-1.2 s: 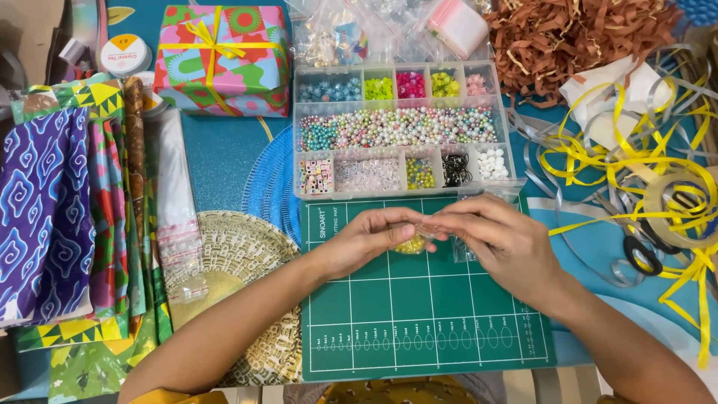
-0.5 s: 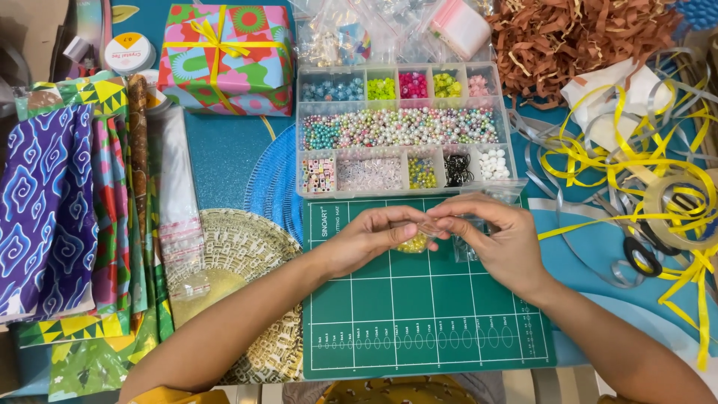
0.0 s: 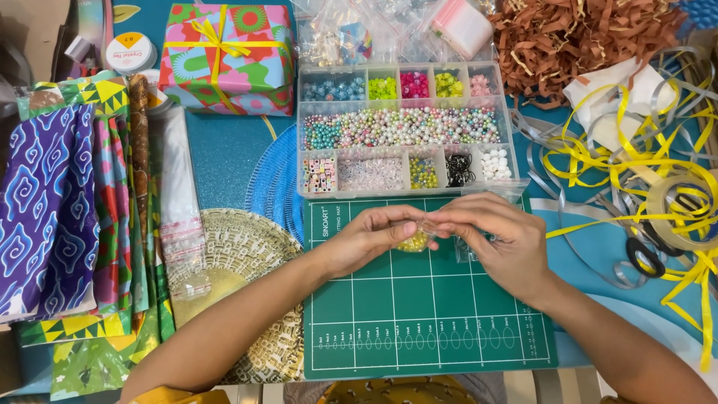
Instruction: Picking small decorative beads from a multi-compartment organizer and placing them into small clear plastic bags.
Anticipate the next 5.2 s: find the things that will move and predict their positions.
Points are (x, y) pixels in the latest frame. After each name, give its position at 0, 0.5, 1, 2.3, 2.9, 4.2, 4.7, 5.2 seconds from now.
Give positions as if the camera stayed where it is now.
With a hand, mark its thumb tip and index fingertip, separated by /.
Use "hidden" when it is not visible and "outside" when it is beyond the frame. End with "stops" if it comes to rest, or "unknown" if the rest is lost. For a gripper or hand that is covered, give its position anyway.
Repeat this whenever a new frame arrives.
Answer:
right hand: (445, 221)/(435, 214) (447, 221)/(435, 213) (439, 220)/(431, 190) (439, 220)/(430, 211) (439, 218)/(424, 205) (436, 221)/(421, 215) (435, 221)/(418, 201) (442, 215)/(421, 195)

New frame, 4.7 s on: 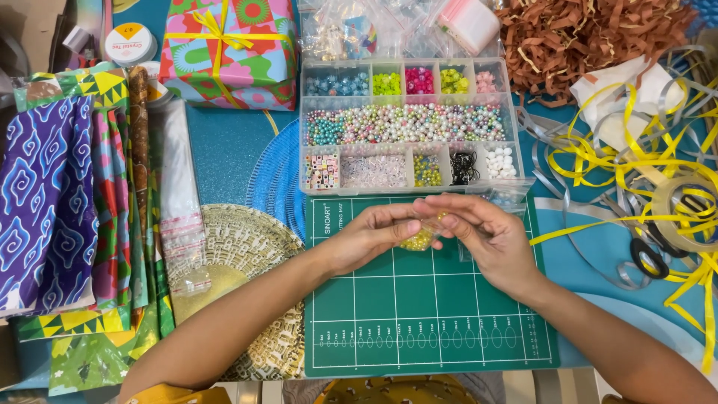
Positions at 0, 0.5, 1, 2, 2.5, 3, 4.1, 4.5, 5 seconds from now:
small clear bag of yellow beads: (420, 235) (420, 235) (421, 235) (416, 231) (449, 213) (427, 232) (421, 232) (527, 203) (495, 244)
left hand: (425, 225)/(446, 212) (426, 225)/(448, 212) (425, 224)/(445, 211) (418, 216)/(441, 209) (401, 212)/(412, 192) (393, 208)/(405, 190) (433, 248)/(441, 224) (429, 231)/(434, 205) (423, 228)/(437, 218)
right hand: (440, 219)/(423, 199) (447, 213)/(426, 192) (441, 225)/(419, 199) (432, 229)/(435, 218) (467, 215)/(474, 205) (430, 237)/(438, 231) (443, 228)/(438, 225) (553, 205)/(548, 189) (505, 240)/(504, 231)

